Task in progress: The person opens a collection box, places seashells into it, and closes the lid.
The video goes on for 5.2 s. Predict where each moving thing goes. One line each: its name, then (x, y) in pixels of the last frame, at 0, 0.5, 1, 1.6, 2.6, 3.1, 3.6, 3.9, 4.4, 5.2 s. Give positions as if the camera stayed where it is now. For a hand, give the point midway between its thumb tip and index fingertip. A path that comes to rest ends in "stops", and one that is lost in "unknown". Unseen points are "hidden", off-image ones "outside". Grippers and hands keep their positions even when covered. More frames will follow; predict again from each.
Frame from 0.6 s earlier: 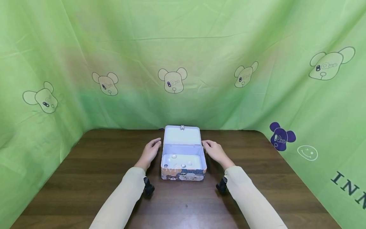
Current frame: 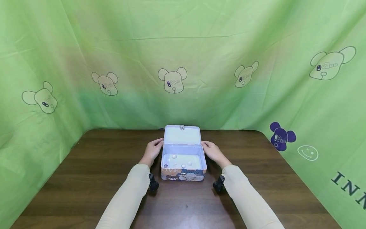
hinged lid of bear-print tin box: (182, 135) (183, 131) (184, 131) (184, 133) (184, 135) (184, 139) (184, 143) (184, 147) (184, 151) (184, 157)
left hand: (173, 139) (174, 137) (174, 135) (175, 125) (174, 127) (173, 135) (173, 142) (173, 147) (173, 156) (174, 162)
right hand: (210, 143) (211, 140) (211, 140) (212, 140) (208, 145) (196, 147) (193, 155) (193, 160) (194, 172) (193, 183)

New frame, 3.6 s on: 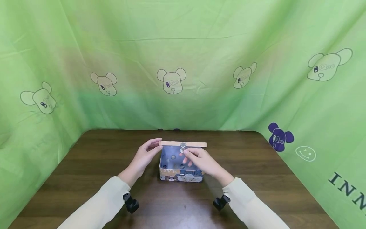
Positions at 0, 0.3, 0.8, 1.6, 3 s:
hinged lid of bear-print tin box: (183, 144) (183, 147) (183, 152) (182, 158) (182, 158)
left hand: (172, 143) (171, 147) (172, 156) (172, 163) unknown
right hand: (192, 155) (192, 161) (192, 172) (192, 183) unknown

